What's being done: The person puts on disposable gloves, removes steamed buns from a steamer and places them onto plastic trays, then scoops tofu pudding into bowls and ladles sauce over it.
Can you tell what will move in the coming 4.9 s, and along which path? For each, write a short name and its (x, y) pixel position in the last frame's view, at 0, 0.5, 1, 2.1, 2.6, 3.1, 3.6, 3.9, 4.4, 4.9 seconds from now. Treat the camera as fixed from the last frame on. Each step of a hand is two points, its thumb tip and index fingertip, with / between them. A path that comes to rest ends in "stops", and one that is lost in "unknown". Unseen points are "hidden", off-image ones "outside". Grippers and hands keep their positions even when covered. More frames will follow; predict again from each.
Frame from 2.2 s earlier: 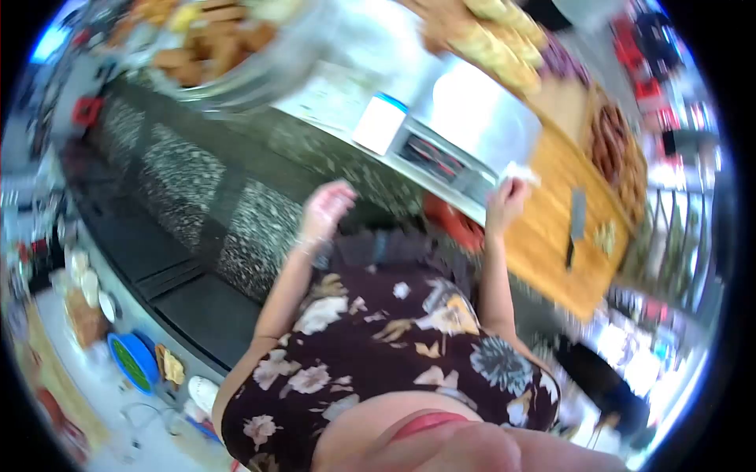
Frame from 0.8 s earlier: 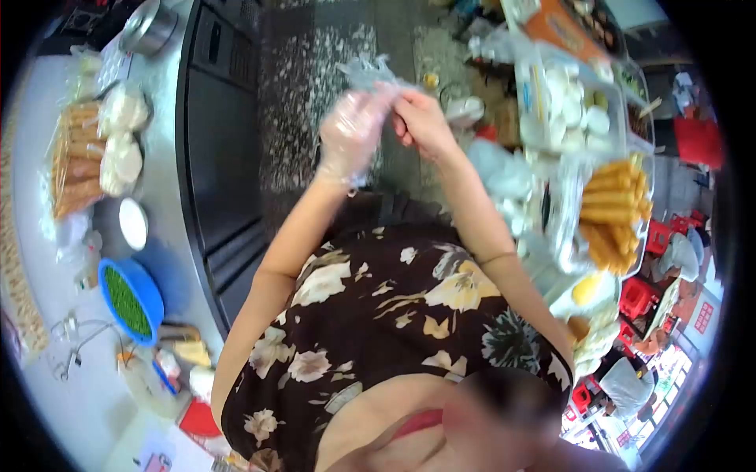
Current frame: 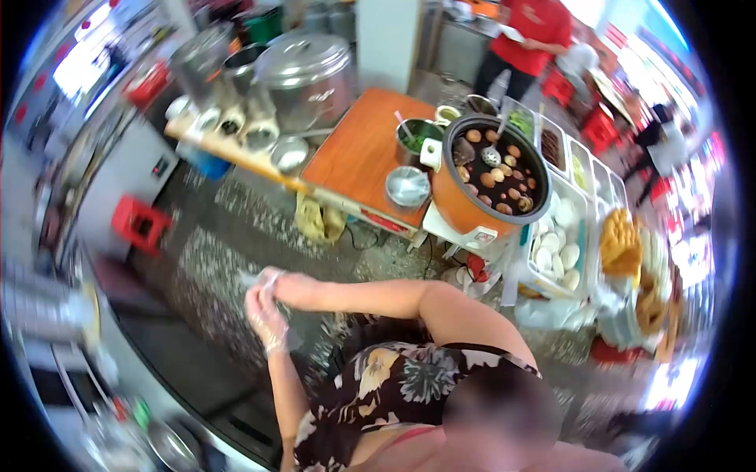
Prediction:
white bowl: (178, 109) (178, 109) (178, 109) (178, 109) (171, 112) (169, 98) (159, 70) (160, 63) (157, 48) (171, 42)
flat steel scoop: (207, 122) (207, 122) (207, 122) (207, 122) (199, 80) (194, 36) (220, 60) (205, 62) (182, 38) (183, 34)
left hand: (266, 288)/(269, 289) (152, 176)/(152, 178) (144, 118)/(140, 116) (151, 60)/(151, 60) (170, 117)/(168, 116) (166, 102)/(167, 101) (154, 81)/(155, 81) (153, 74)/(155, 74) (149, 57)/(154, 57) (164, 46)/(171, 45)
right hand: (268, 296)/(263, 292) (156, 188)/(156, 182) (150, 100)/(146, 103) (165, 28)/(178, 24) (211, 137)/(216, 138) (185, 50)/(188, 48) (209, 70)/(208, 73) (196, 67)/(196, 68) (178, 38)/(178, 38) (177, 36)/(180, 35)

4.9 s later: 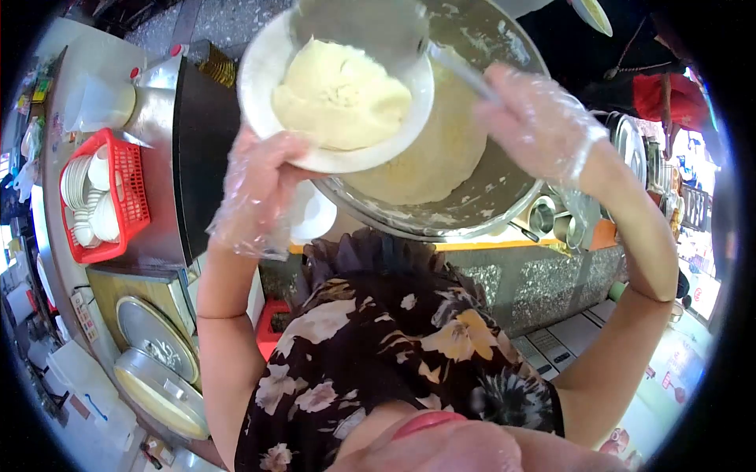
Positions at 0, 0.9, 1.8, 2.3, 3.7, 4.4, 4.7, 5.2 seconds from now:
white bowl: (335, 94) (226, 159) (391, 143) (502, 239) (548, 227) (566, 213) (572, 203) (573, 189)
flat steel scoop: (378, 28) (349, 106) (461, 114) (483, 228) hidden (497, 221) stops
black ladle: (522, 230) (522, 230) (522, 230) (522, 230) (558, 156) (573, 149) (596, 155) (620, 147)
left hand: (301, 139)/(300, 98) (208, 236)/(190, 201) (353, 199)/(357, 137) (423, 271)/(425, 263) (520, 256)/(515, 220) (542, 243)/(531, 213) (550, 230)/(542, 203) (556, 216)/(546, 187)
right hand: (483, 107)/(504, 108) (393, 134)/(401, 137) (523, 209)/(538, 219) (483, 269)/(486, 266) (568, 157)/(568, 154) (595, 176)/(591, 173) (621, 184)/(618, 181) (653, 188)/(650, 191)

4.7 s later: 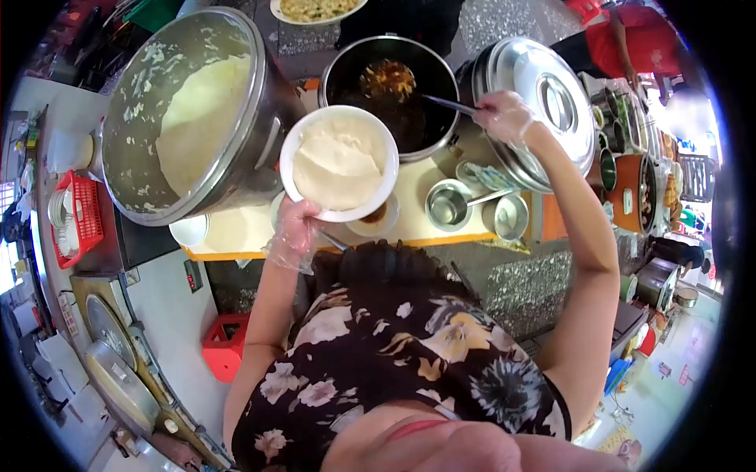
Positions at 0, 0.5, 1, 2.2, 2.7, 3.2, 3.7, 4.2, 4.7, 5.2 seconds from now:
white bowl: (339, 163) (348, 144) (349, 137) (348, 136) (349, 135) (348, 136) (335, 135) (327, 137) (325, 139) (364, 127)
black ladle: (395, 84) (399, 42) (367, 1) outside outside outside (394, 37) (371, 78) (365, 62) (399, 82)
left hand: (313, 206)/(318, 176) (324, 186)/(326, 155) (327, 177)/(329, 151) (326, 175)/(324, 148) (327, 175)/(327, 146) (327, 174)/(326, 145) (312, 175)/(317, 150) (295, 174)/(296, 150) (296, 177)/(298, 152) (331, 159)/(338, 132)
right hand: (480, 113)/(483, 113) (525, 85)/(528, 95) (503, 27)/(508, 36) outside/(464, 1) outside outside (501, 98)/(504, 94) (397, 115)/(400, 115) (439, 101)/(440, 99) (524, 131)/(525, 133)

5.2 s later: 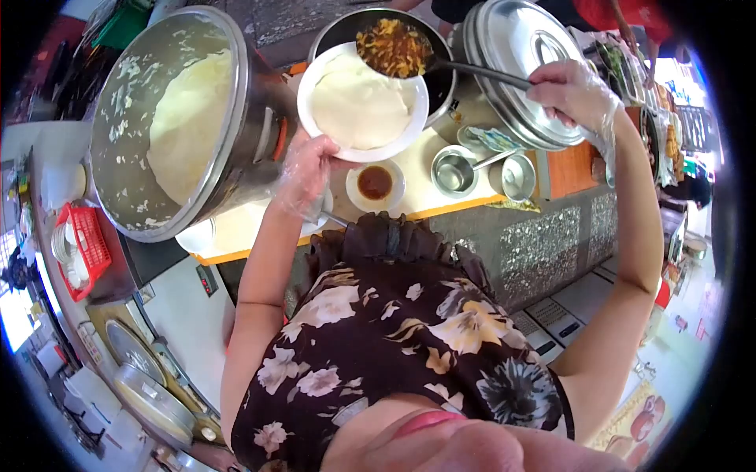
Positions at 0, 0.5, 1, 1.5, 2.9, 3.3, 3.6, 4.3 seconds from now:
white bowl: (363, 103) (515, 178) (593, 191) (582, 122) hidden hidden hidden hidden
white bowl: (196, 237) (196, 237) (196, 237) (196, 237) (197, 239) (184, 238) (187, 230) (121, 247)
flat steel scoop: (331, 216) (331, 216) (331, 216) (331, 216) (331, 216) (357, 213) (179, 101) (169, 154)
black ladle: (399, 51) (540, 148) (590, 174) (578, 105) (389, 180) stops
left hand: (333, 141)/(335, 112) (487, 187)/(497, 171) (582, 201)/(581, 188) (579, 136)/(576, 125) (188, 235)/(176, 241) (180, 233)/(174, 234) (176, 236)/(170, 236) (127, 268)/(127, 265)
right hand: (532, 91)/(531, 93) (603, 264)/(609, 253) (625, 253)/(631, 247) (599, 165)/(597, 163) (362, 208)/(373, 202) (360, 229)/(370, 228) (202, 133)/(210, 123) (193, 152)/(205, 145)

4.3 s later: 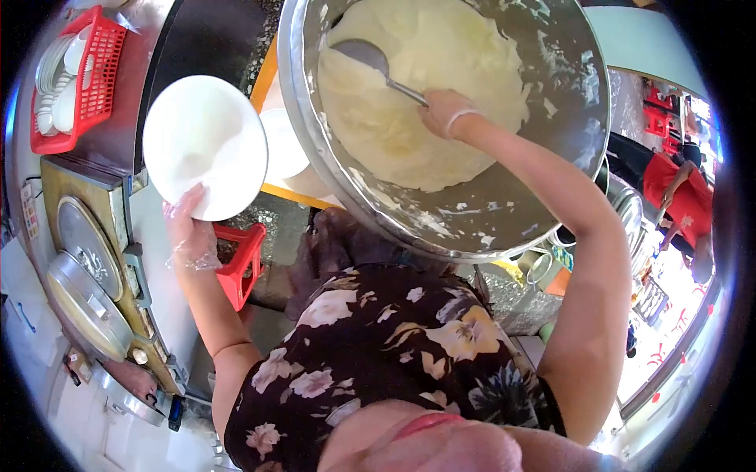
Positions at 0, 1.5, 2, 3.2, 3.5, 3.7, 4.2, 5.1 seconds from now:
white bowl: (206, 147) (457, 96) (484, 101) (220, 173) (257, 149) (268, 139) (280, 144) (280, 144)
flat steel scoop: (369, 64) (582, 65) (587, 228) (445, 208) (422, 203) (419, 204) stops
left hand: (199, 188)/(186, 172) (383, 163)/(398, 89) (471, 103)/(481, 83) (211, 208)/(217, 190) (249, 163)/(258, 155) (254, 159)/(256, 157) (280, 201)/(270, 198) (420, 253)/(417, 243)
right hand: (424, 108)/(432, 109) (592, 226)/(596, 225) (554, 315)/(551, 311) (458, 263)/(459, 262) (440, 252)/(440, 250) (454, 244)/(454, 242) (471, 257)/(471, 256) (426, 326)/(424, 325)

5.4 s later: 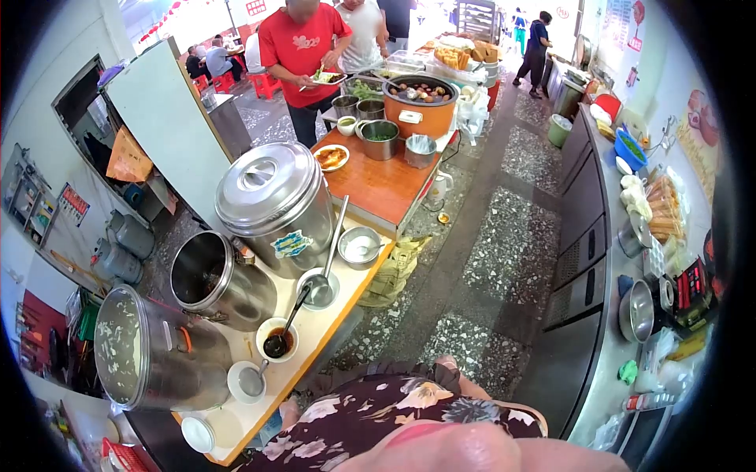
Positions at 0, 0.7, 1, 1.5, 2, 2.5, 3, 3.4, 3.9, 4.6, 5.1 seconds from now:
left hand: (288, 396)/(287, 394) (306, 404)/(303, 410) (310, 413)/(306, 415) (304, 415)/(307, 422) (302, 409)/(301, 416) (304, 413)/(302, 419) (306, 412)/(305, 418) (307, 411)/(307, 416) (311, 402)/(309, 409) (319, 376)/(318, 383) (382, 245)/(381, 253)
right hand: (436, 371)/(438, 368) (432, 366)/(434, 365) (435, 371)/(433, 369) (428, 369)/(427, 363) (419, 345)/(423, 354) (422, 341)/(421, 358) (422, 345)/(424, 360) (425, 342)/(427, 357) (425, 343)/(431, 354) (442, 326)/(439, 340) (472, 229)/(468, 243)

